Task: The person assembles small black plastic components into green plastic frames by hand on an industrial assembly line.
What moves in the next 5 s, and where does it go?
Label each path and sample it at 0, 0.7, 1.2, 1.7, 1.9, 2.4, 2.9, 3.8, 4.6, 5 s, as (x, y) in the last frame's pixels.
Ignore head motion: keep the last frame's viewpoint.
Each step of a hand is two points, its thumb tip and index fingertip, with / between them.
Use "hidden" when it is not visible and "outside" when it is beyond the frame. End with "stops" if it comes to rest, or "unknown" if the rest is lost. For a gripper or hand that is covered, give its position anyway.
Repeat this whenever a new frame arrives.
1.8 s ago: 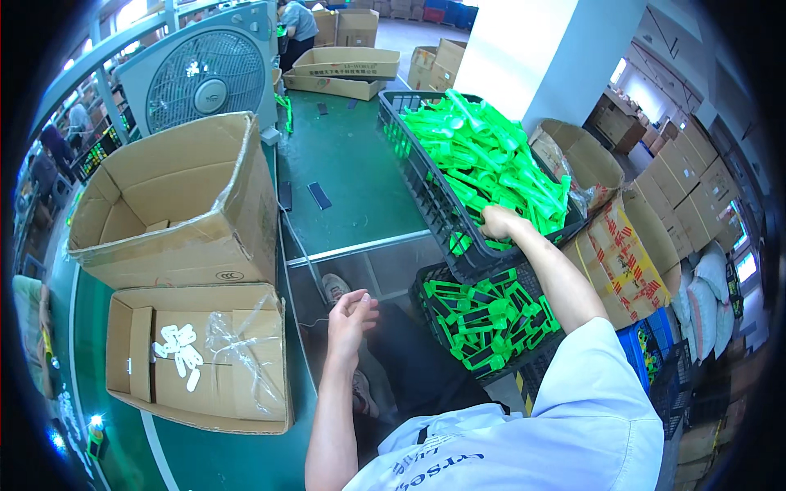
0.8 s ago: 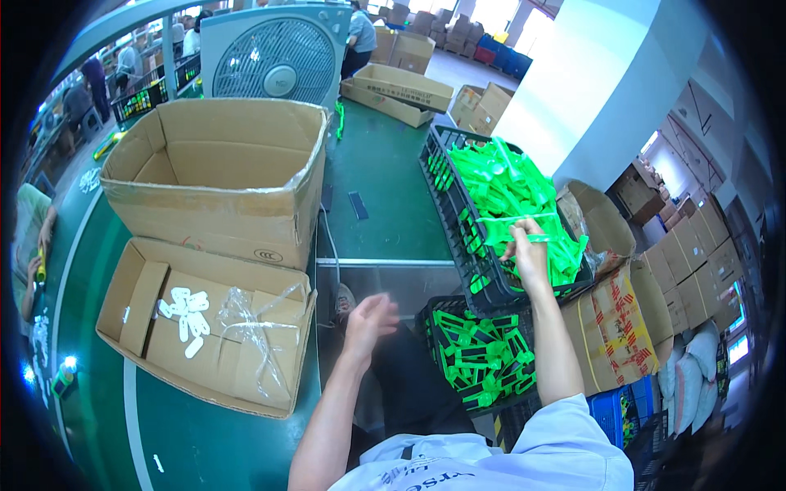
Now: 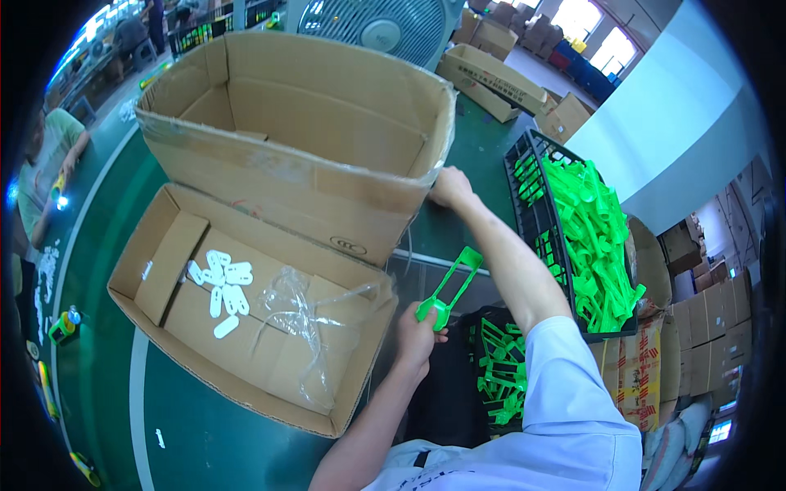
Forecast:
green plastic frame: (450, 287) (445, 290) (456, 300) (460, 301) (459, 303) (476, 322) (471, 328) hidden hidden hidden
black rectangular panel: (448, 219) (463, 278) (471, 294) (467, 298) (467, 299) (481, 322) (476, 328) hidden hidden hidden
green plastic frame: hidden hidden hidden hidden hidden hidden hidden hidden (607, 273) (451, 292)
left hand: (434, 309)/(436, 308) (431, 305)/(437, 299) (439, 309)/(443, 303) (441, 312)/(443, 310) (439, 313)/(440, 314) (461, 324)/(457, 322) (461, 330)/(454, 330) (461, 349)/(447, 313) (473, 341)/(464, 311) (439, 313)/(442, 302)
right hand: (431, 192)/(437, 185) (466, 285)/(455, 264) (476, 297)/(488, 275) (482, 291)/(491, 279) (484, 291)/(491, 281) (500, 317)/(526, 321) (492, 332)/(512, 314) (559, 288)/(561, 277) (615, 260)/(610, 271) (448, 249)/(453, 255)

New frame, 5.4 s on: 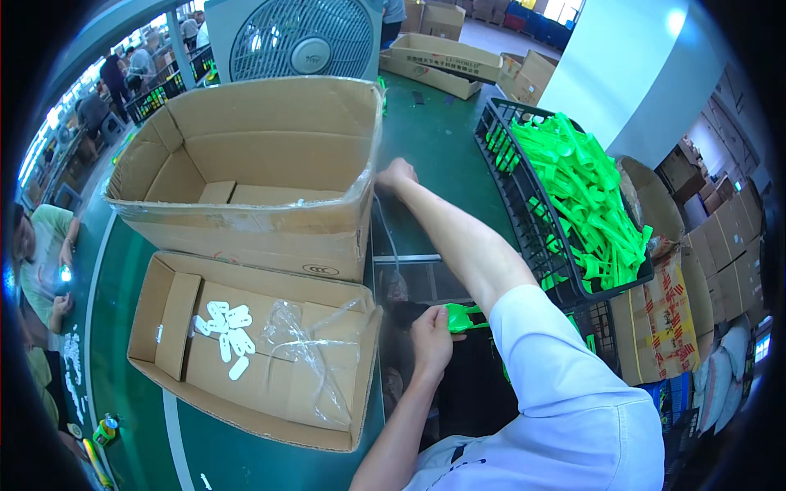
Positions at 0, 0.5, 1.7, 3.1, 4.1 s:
green plastic frame: (470, 318) (489, 315) hidden (457, 298) (457, 296)
black rectangular panel: (392, 188) (406, 198) (445, 207) (469, 300) (467, 300)
right hand: (373, 178)/(389, 176) (399, 188)/(407, 181) (434, 201)/(428, 194) (470, 306)/(474, 294) (485, 288)/(490, 280)

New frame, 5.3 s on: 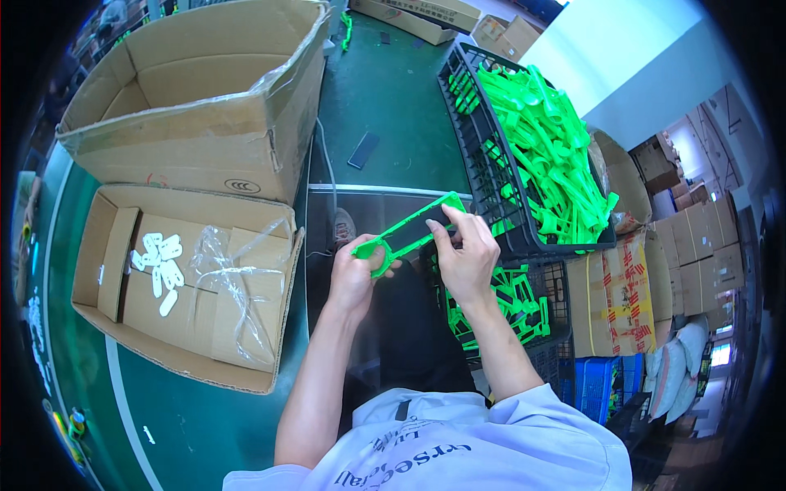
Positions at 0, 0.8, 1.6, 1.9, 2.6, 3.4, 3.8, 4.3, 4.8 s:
green plastic frame: (408, 233) (437, 259) (456, 255) (465, 262) hidden hidden hidden hidden hidden
black rectangular panel: (414, 231) (440, 259) (458, 260) (467, 264) hidden hidden hidden hidden hidden
black rectangular panel: (364, 150) (364, 150) (364, 150) (364, 150) (364, 150) (364, 150) (364, 150) (375, 134) (386, 146)
left hand: (385, 243)/(386, 243) (409, 262)/(412, 254) (437, 270)/(429, 269) (446, 270)/(438, 273) (434, 294)/(415, 253) (434, 275)/(416, 242) (432, 271)/(422, 240) (421, 256)/(415, 243) (422, 257)/(420, 245)
right hand: (435, 224)/(445, 213) (465, 257)/(479, 262) (483, 258)/(499, 265) (489, 259)/(499, 246) (543, 181)/(559, 152) (598, 170)/(589, 173) (434, 215)/(442, 236) (365, 143)/(383, 132) (383, 145)/(390, 131)

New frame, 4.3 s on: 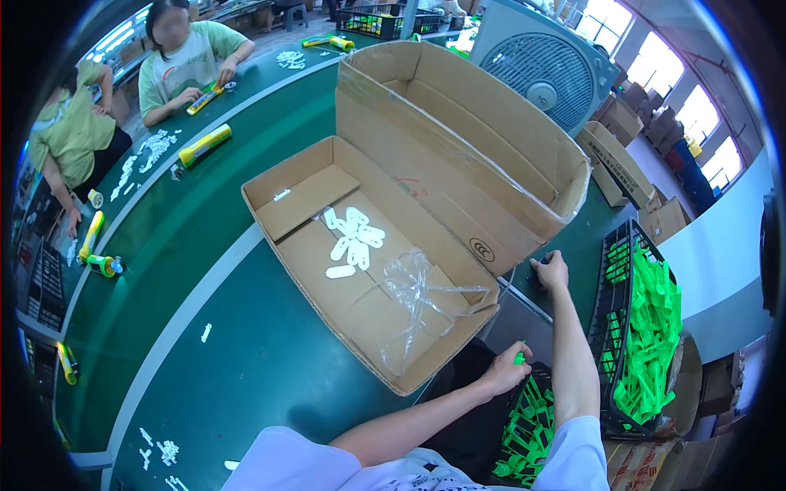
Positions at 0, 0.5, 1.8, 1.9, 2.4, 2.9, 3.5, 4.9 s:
green plastic frame: (521, 361) (523, 358) (527, 362) (525, 362) (524, 362) (524, 362) (525, 363) (519, 345)
black rectangular panel: (544, 260) (546, 274) (547, 280) (545, 280) (546, 282) (545, 270) (550, 280) (551, 289)
left hand: (528, 369)/(528, 357) (528, 370)/(530, 360) (528, 374)/(532, 364) (528, 374)/(532, 364) (527, 374)/(531, 364) (527, 374)/(531, 364) (527, 375)/(532, 365) (507, 352)/(509, 344)
right hand: (532, 262)/(547, 261) (542, 271)/(552, 264) (543, 274)/(549, 275) (542, 275)/(549, 276) (540, 277)/(549, 276) (539, 277)/(548, 270) (546, 279)/(555, 276) (566, 279)/(556, 278)

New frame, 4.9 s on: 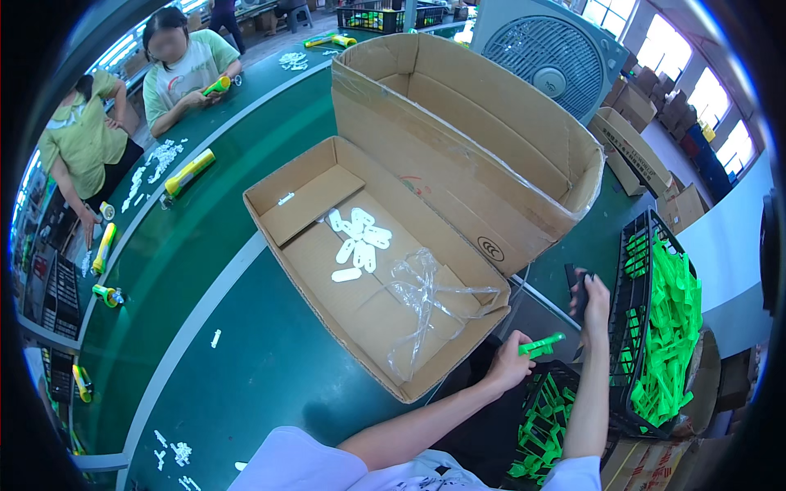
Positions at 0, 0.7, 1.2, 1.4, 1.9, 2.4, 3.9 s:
green plastic frame: (540, 345) (548, 325) (543, 328) (554, 342) (567, 347) (560, 376) (566, 340)
black rectangular panel: (574, 287) (549, 346) (554, 339) (564, 343) (551, 347) (554, 413) (573, 349)
black rectangular panel: (581, 302) (577, 282) stops
left hand: (528, 352)/(530, 344) (531, 323)/(538, 328) (535, 329)/(536, 334) (532, 334)/(535, 335) (546, 364)/(548, 350) (559, 374)/(561, 380) (545, 349)/(556, 339)
right hand: (589, 277)/(580, 274) (543, 355)/(545, 339) (562, 341)/(567, 333) (577, 340)/(583, 335) (571, 340)/(579, 333) (556, 411)/(554, 403) (592, 348)/(599, 344)

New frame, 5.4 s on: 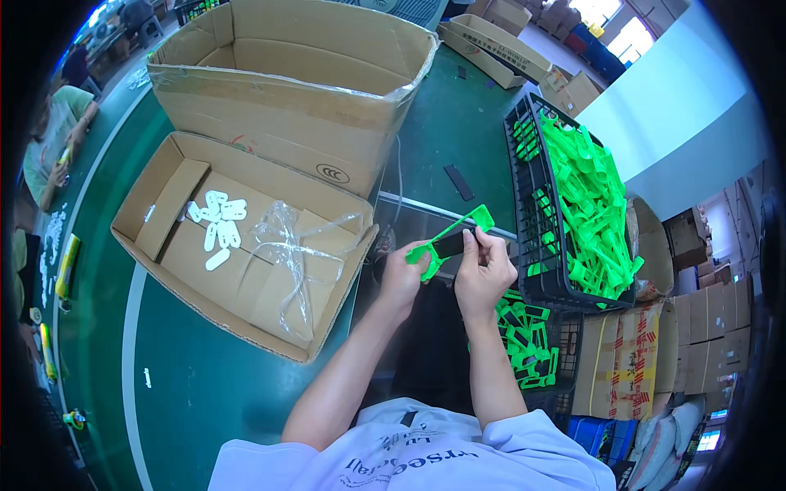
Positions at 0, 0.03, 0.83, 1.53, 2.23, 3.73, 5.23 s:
green plastic frame: (450, 239) (449, 239) (452, 251) (448, 254) (466, 267) (472, 278) (464, 286)
black rectangular panel: (454, 244) (454, 244) (461, 255) (452, 253) (469, 267) (473, 278) (470, 286)
left hand: (433, 251)/(437, 242) (433, 251)/(437, 242) (433, 260)/(435, 254) (436, 259)/(432, 259) (453, 267)/(444, 268) (457, 278)/(449, 277) (450, 284)/(443, 278)
right hand: (468, 232)/(475, 233) (468, 233)/(475, 233) (480, 251)/(484, 247) (472, 241)/(472, 244) (484, 267)/(493, 267) (490, 282)/(506, 289) (488, 311)/(495, 274)

